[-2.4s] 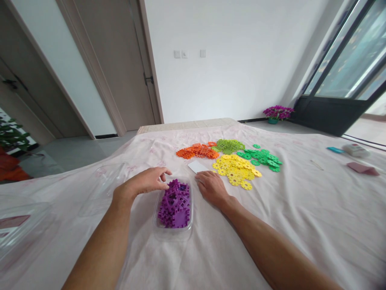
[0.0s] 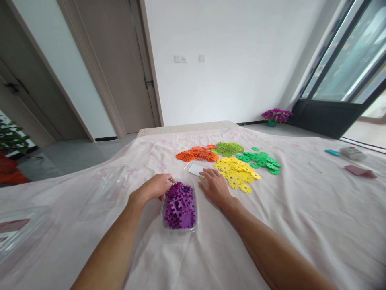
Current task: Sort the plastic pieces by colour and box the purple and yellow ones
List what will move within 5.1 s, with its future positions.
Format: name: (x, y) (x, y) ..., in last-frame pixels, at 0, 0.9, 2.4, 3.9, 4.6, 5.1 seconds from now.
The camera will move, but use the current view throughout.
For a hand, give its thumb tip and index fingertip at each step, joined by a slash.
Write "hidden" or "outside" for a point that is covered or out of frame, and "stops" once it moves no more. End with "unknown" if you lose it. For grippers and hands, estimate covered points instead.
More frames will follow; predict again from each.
clear hinged box of purple pieces: (180, 207) (181, 198) (189, 196) (194, 204) (196, 203) (189, 193)
left hand: (171, 186)/(174, 186) (174, 175)/(175, 177) (183, 174)/(186, 173) (182, 208)/(176, 228) (190, 219)/(188, 195) (189, 212)/(198, 199)
right hand: (201, 181)/(199, 175) (214, 168)/(211, 164) (203, 174)/(202, 168) (202, 176)/(200, 183) (203, 175)/(200, 179) (206, 172)/(200, 173)

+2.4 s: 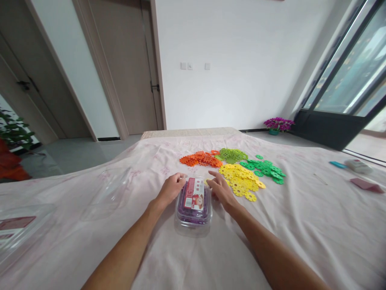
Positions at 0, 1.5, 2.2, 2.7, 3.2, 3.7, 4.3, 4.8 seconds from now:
clear hinged box of purple pieces: (194, 202) (200, 210) (201, 209) (195, 199) (160, 166) stops
empty clear hinged box with label: (112, 192) (112, 192) (112, 192) (112, 192) (112, 192) (112, 192) (113, 193) (128, 198)
left hand: (188, 179)/(190, 178) (188, 214)/(181, 235) (195, 226)/(193, 201) (194, 218)/(203, 205) (161, 176)/(167, 166) (134, 183)/(134, 165) (124, 189)/(126, 173) (131, 198)/(140, 184)
right hand: (208, 180)/(207, 173) (207, 182)/(205, 189) (208, 181)/(205, 185) (211, 178)/(204, 178) (205, 187)/(200, 186) (205, 187)/(200, 187) stops

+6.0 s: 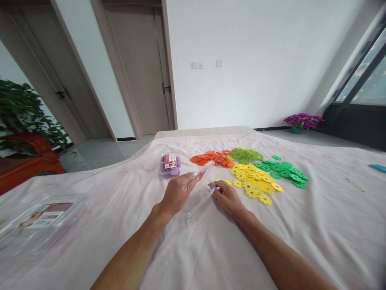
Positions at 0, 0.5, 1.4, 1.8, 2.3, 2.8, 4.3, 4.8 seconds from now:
empty clear hinged box with label: (196, 197) (188, 200) (187, 205) (192, 202) (198, 203) (200, 206) stops
few yellow plastic discs: hidden hidden hidden hidden hidden hidden (238, 178) (226, 184)
left hand: (197, 178)/(197, 183) (161, 167)/(157, 175) (177, 175)/(174, 168) (185, 194)/(190, 180) (180, 189)/(186, 183) (180, 189)/(188, 184) (179, 192)/(188, 185) (180, 193)/(189, 186)
right hand: (215, 190)/(209, 187) (213, 186)/(209, 179) (213, 189)/(208, 188) (217, 192)/(210, 187) (222, 188)/(216, 183) (241, 177)/(248, 168) (237, 180)/(232, 178) (226, 184)/(220, 182)

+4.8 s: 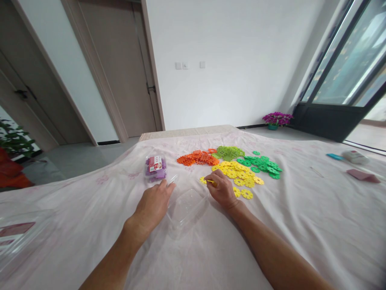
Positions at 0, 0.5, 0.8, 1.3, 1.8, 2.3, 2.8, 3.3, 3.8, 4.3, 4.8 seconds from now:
empty clear hinged box with label: (186, 207) (187, 207) (187, 206) (186, 206) (171, 205) stops
left hand: (165, 195)/(174, 187) (165, 196)/(175, 186) (165, 195)/(175, 186) (163, 192)/(173, 186) (148, 188)/(153, 183) (157, 189)/(164, 184) (150, 174)/(149, 160) (153, 173)/(154, 160) (155, 175)/(155, 166) unknown

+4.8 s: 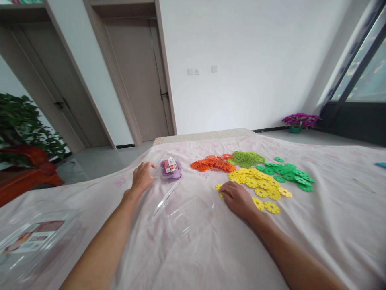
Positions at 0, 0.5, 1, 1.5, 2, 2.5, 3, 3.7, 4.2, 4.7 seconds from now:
empty clear hinged box with label: (187, 214) (187, 214) (187, 214) (184, 223) (164, 217) stops
clear plastic tub: hidden hidden (119, 240) (105, 243) (89, 235) (189, 240) (250, 218) (220, 200) (210, 206) (217, 213)
handful of yellow plastic discs: hidden hidden hidden hidden hidden hidden hidden (249, 187) (220, 199) (229, 216)
left hand: (151, 176)/(155, 167) (147, 174)/(148, 173) (120, 256)/(133, 240) (112, 258)/(127, 239) (72, 270)/(94, 239) (154, 276)/(178, 247) (243, 237)/(238, 216) (213, 189)/(214, 184) (190, 179)/(186, 165) (203, 187)/(209, 174)
right hand: (224, 192)/(219, 194) (224, 192)/(219, 194) (224, 193)/(220, 194) (208, 213)/(204, 183) (181, 221)/(179, 192) (209, 208)/(201, 190) (238, 198)/(233, 189) (243, 183)/(246, 188) (227, 172)/(219, 179) (244, 188)/(242, 180)

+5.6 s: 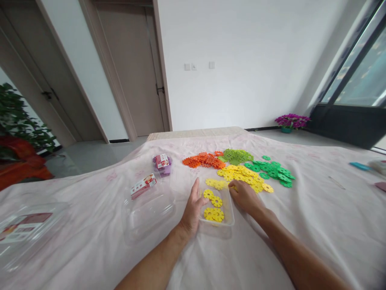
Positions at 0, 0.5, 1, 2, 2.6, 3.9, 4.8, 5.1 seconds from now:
handful of yellow plastic discs: (231, 188) (210, 200) (210, 200) (210, 200) hidden hidden hidden hidden
handful of yellow plastic discs: hidden hidden hidden (238, 185) (212, 199) (211, 202) hidden hidden
handful of yellow plastic discs: hidden hidden hidden hidden (257, 187) (249, 185) (214, 201) (214, 201)
left hand: (205, 200)/(198, 179) (208, 210)/(201, 181) (203, 208)/(195, 182) (203, 206)/(195, 182) (202, 204)/(197, 183) (203, 203)/(196, 181) stops
right hand: (232, 187)/(229, 187) (226, 177)/(219, 174) (224, 190)/(220, 186) (236, 175)/(236, 184) (214, 188)/(209, 190) (247, 176)/(247, 180) (223, 176)/(214, 173) (234, 175)/(235, 168)

